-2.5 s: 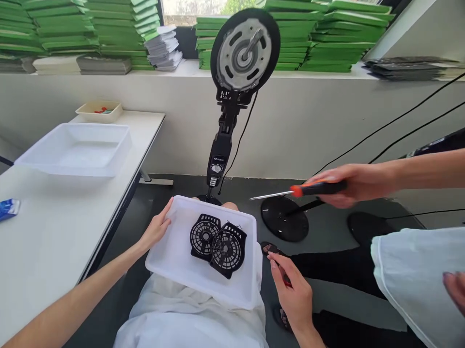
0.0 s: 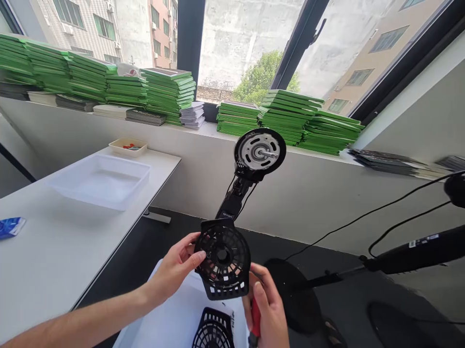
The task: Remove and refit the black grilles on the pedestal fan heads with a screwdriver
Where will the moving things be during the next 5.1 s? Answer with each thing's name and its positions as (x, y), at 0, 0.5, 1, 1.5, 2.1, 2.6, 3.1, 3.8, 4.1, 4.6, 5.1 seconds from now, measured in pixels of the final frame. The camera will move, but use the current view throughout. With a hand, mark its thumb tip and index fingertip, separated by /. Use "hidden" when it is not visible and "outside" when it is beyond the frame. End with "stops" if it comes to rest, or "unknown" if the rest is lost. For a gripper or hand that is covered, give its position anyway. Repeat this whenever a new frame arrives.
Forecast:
black plastic fan grille: (222, 257) (215, 288) (270, 193) (277, 153) (265, 151) (263, 154) (266, 152) (263, 152) (262, 152) (259, 155) (259, 155)
red and black screwdriver: (255, 324) (270, 299) (297, 275) (294, 226) (295, 218) (289, 224) (285, 216) (281, 206) (281, 207) (288, 209) (303, 273)
left hand: (206, 250)/(207, 235) (198, 261)/(207, 248) (253, 203)/(240, 181) (258, 144)/(254, 130) (247, 140)/(249, 125) (253, 141)/(250, 127) (255, 144)/(252, 130) (261, 136)/(256, 125) (258, 137)/(254, 125) (234, 135)/(228, 108) (124, 189)/(146, 139)
right hand: (250, 278)/(241, 267) (258, 317)/(238, 289) (298, 217)/(285, 226) (302, 162)/(293, 172) (282, 156)/(279, 159) (279, 157)/(276, 153) (287, 156)/(279, 153) (286, 151)/(281, 147) (285, 152)/(280, 147) (306, 147)/(304, 137) (253, 256)/(245, 250)

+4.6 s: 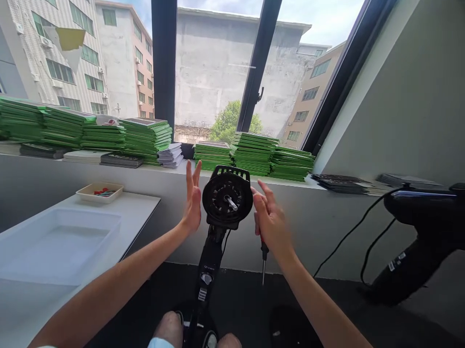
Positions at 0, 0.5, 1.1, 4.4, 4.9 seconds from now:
black plastic fan grille: (227, 197) (227, 197) (227, 197) (227, 197) (233, 205)
red and black screwdriver: (264, 249) outside hidden hidden hidden
left hand: (193, 186)/(188, 158) (13, 308)/(69, 222) outside (212, 218)/(213, 200) (222, 195)/(223, 173)
right hand: (260, 192)/(260, 179) (229, 337)/(220, 328) outside unknown

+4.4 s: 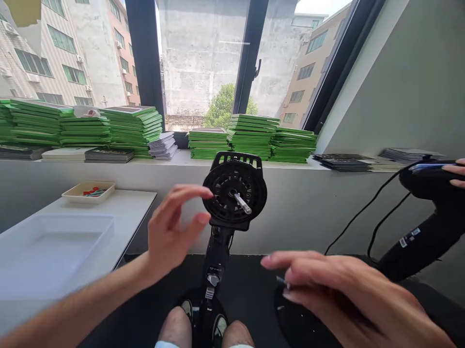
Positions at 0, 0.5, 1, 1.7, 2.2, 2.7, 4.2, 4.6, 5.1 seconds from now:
black plastic fan grille: (235, 191) (237, 192) (238, 189) (238, 190) (236, 183) (241, 184) (238, 179) (234, 178) (234, 178)
red and black screwdriver: hidden hidden hidden hidden hidden (302, 206) (281, 176) (277, 165) (289, 179)
small metal screw: hidden (260, 202) (252, 195) (251, 194) hidden hidden hidden hidden hidden
left hand: (212, 218)/(212, 194) (224, 186)/(223, 158) (221, 180)/(220, 160) (231, 199)/(237, 175) (242, 187)/(246, 186) (241, 185)/(244, 187) (243, 181)/(243, 182) (239, 185)/(242, 174) (239, 186)/(218, 140)

